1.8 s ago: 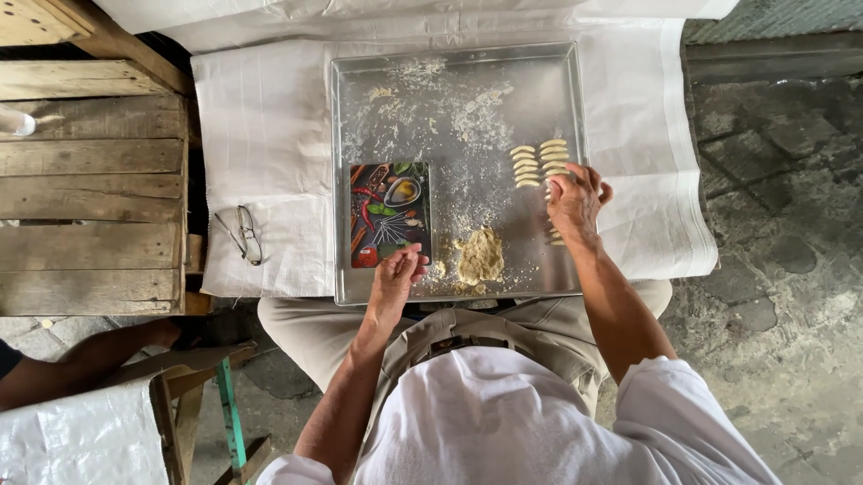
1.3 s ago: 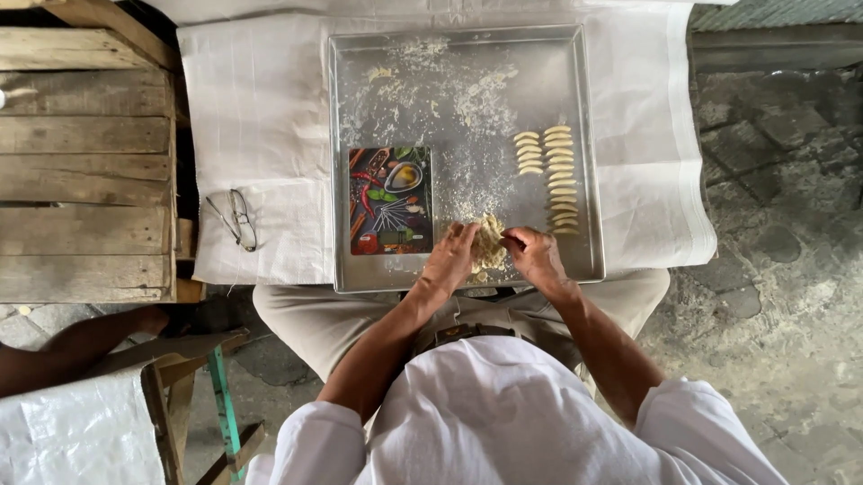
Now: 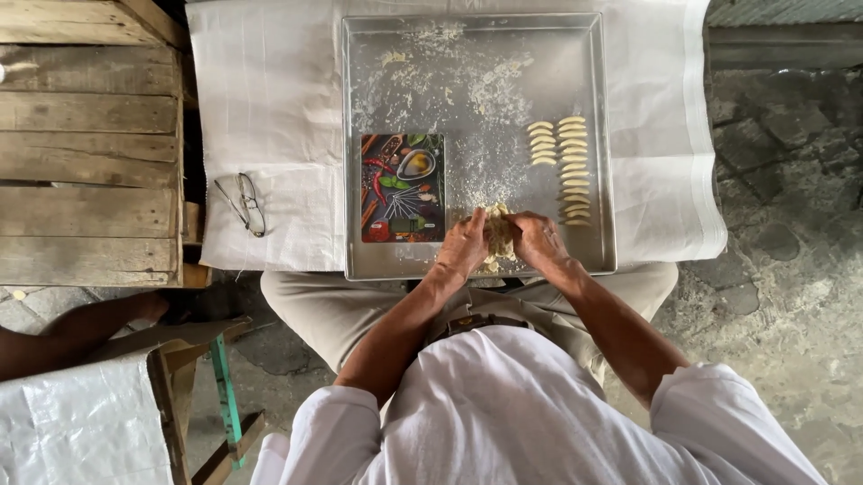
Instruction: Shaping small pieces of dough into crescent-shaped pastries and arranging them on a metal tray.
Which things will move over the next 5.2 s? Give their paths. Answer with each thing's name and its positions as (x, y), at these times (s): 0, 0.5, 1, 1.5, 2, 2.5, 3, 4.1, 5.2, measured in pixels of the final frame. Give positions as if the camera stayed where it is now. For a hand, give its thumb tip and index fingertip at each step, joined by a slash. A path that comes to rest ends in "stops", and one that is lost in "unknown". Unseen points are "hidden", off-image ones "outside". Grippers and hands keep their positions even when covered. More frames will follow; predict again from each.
small piece of pale dough: hidden hidden (511, 218) (486, 218) (413, 190) (419, 193) (419, 193) hidden hidden
left hand: (487, 239)/(484, 220) (486, 236)/(485, 217) (509, 226)/(514, 204) (477, 221)/(478, 216) (414, 186)/(411, 177) (343, 184)/(336, 161) (339, 186)/(338, 164) (438, 187)/(434, 189) (492, 209)/(485, 216)
right hand: (508, 226)/(500, 222) (511, 224)/(508, 218) (507, 213)/(507, 210) (489, 223)/(489, 212) (502, 241)/(498, 238) (513, 238)/(510, 239) (511, 239)/(510, 239) (511, 226)/(504, 230) unknown

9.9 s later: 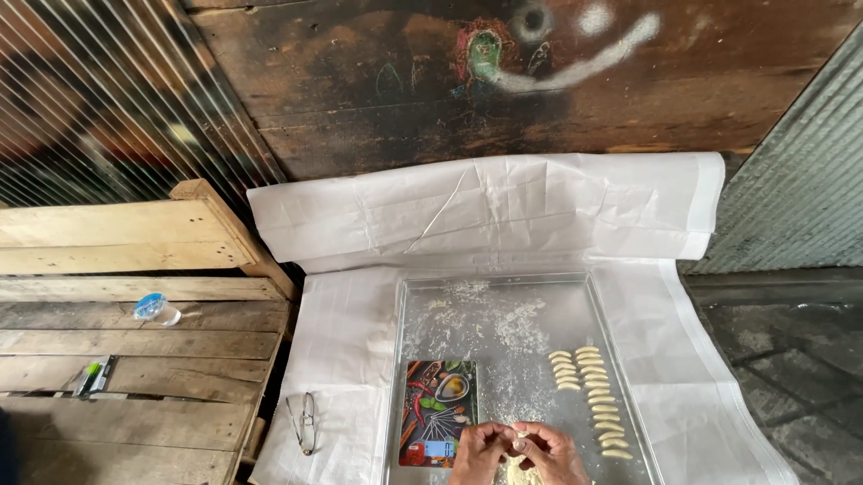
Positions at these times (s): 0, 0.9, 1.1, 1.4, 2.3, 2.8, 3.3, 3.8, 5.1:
small piece of pale dough: (520, 435) (520, 441) (523, 448) (516, 432) (521, 444) (521, 448) (521, 458) (524, 437) (518, 441)
left hand: (510, 436)/(518, 438) (516, 443)/(514, 437) (516, 452)/(519, 428) (507, 429)/(512, 437) (512, 439)/(511, 426) (513, 435)/(519, 447) (513, 450)/(520, 454) (518, 446)/(527, 445) (517, 442)/(523, 429)
right hand: (515, 441)/(513, 425) (521, 440)/(517, 445) (532, 437)/(533, 453) (522, 427)/(508, 448) (517, 453)/(512, 441) (522, 453)/(525, 459) (524, 460)/(515, 438) (527, 444)/(523, 442) (517, 450)/(509, 437)

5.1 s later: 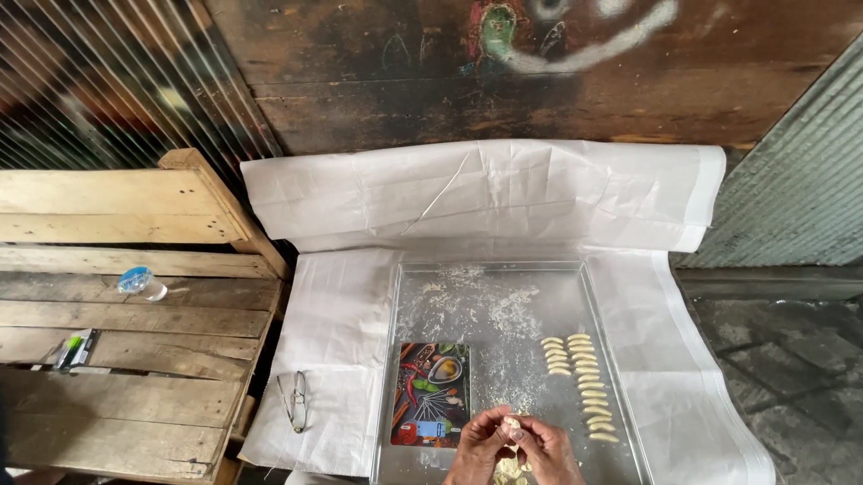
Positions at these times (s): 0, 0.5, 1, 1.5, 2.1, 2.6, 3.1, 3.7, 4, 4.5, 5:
small piece of pale dough: (511, 424) (506, 423) (504, 422) (501, 420) (505, 425) (499, 418) (501, 433) (504, 423) (500, 434) (492, 418) (503, 417)
left hand: (512, 425)/(518, 413) (502, 423)/(507, 416) (507, 433)/(507, 424) (497, 413)/(502, 424) (498, 421)/(510, 416) (496, 423)/(508, 422) (497, 427)/(498, 442) (497, 422)/(506, 430) (491, 427)/(492, 444) (488, 416)/(500, 420) (498, 430)/(508, 429)
right hand: (510, 433)/(502, 421) (506, 428)/(492, 416) (510, 426)/(500, 425) (508, 421)/(507, 410) (496, 428)/(498, 440) (501, 429)/(497, 413) (502, 437)/(499, 427) (503, 426)/(506, 431) (495, 439)/(490, 422) (501, 421)/(495, 417) (507, 426)/(507, 414)

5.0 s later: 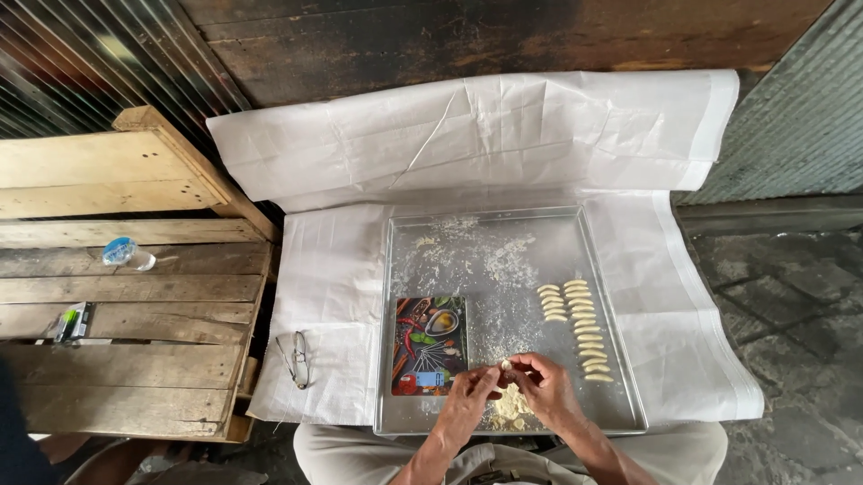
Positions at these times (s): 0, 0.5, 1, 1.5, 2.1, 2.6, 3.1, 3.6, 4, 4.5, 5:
small piece of pale dough: (506, 365) (503, 380) (510, 379) (505, 375) (507, 380) (515, 373) (516, 380) (506, 370) (498, 335) (503, 333) (506, 334)
left hand: (500, 378)/(511, 377) (501, 382)/(501, 391) (502, 379)/(505, 373) (494, 378)/(498, 393) (499, 389)/(515, 371) (510, 376)/(514, 383) (508, 379)/(509, 388) (500, 375)/(508, 362) (487, 331)/(491, 329) (498, 339)/(503, 337) (501, 338)/(504, 335)
right hand: (510, 373)/(509, 362) (503, 386)/(508, 380) (509, 383)/(506, 383) (500, 387)/(514, 376) (512, 386)/(507, 394) (513, 383)/(512, 370) (511, 385)/(506, 373) (509, 371)/(498, 374) (499, 341)/(495, 343) (511, 331)/(508, 333) (510, 335)/(505, 328)

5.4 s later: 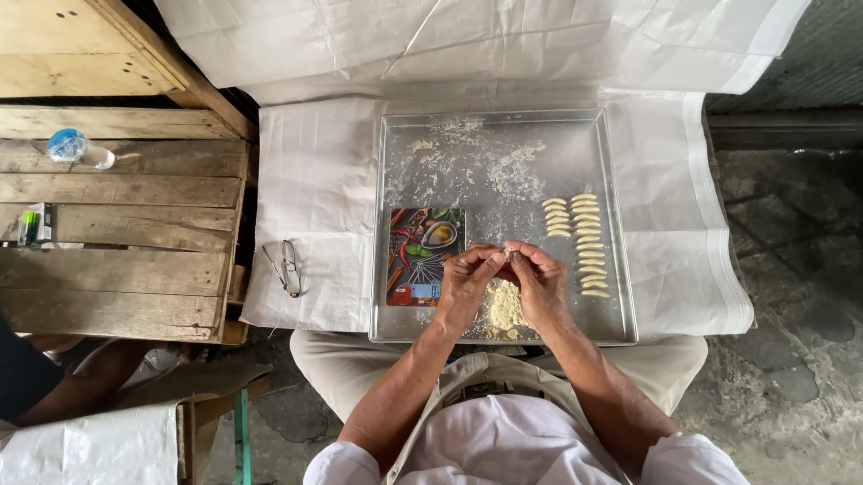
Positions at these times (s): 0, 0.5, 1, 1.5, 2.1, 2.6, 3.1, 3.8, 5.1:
small piece of pale dough: (507, 253) (509, 271) (492, 274) (499, 276) (509, 259) (510, 258) (502, 262) (506, 279) (503, 261)
left hand: (507, 253)/(514, 253) (505, 275)/(502, 266) (493, 276)/(502, 274) (500, 272)/(511, 278) (508, 267)/(512, 258) (513, 266)/(512, 262) (498, 272)/(504, 243) (497, 273)/(497, 282) (499, 258)/(503, 268)
right hand: (515, 253)/(509, 242) (512, 267)/(505, 261) (501, 275)/(498, 275) (509, 277)/(504, 276) (515, 263)/(511, 259) (519, 261)/(510, 250) (499, 262)/(493, 265) (502, 276)/(497, 265) (500, 260)/(499, 254)

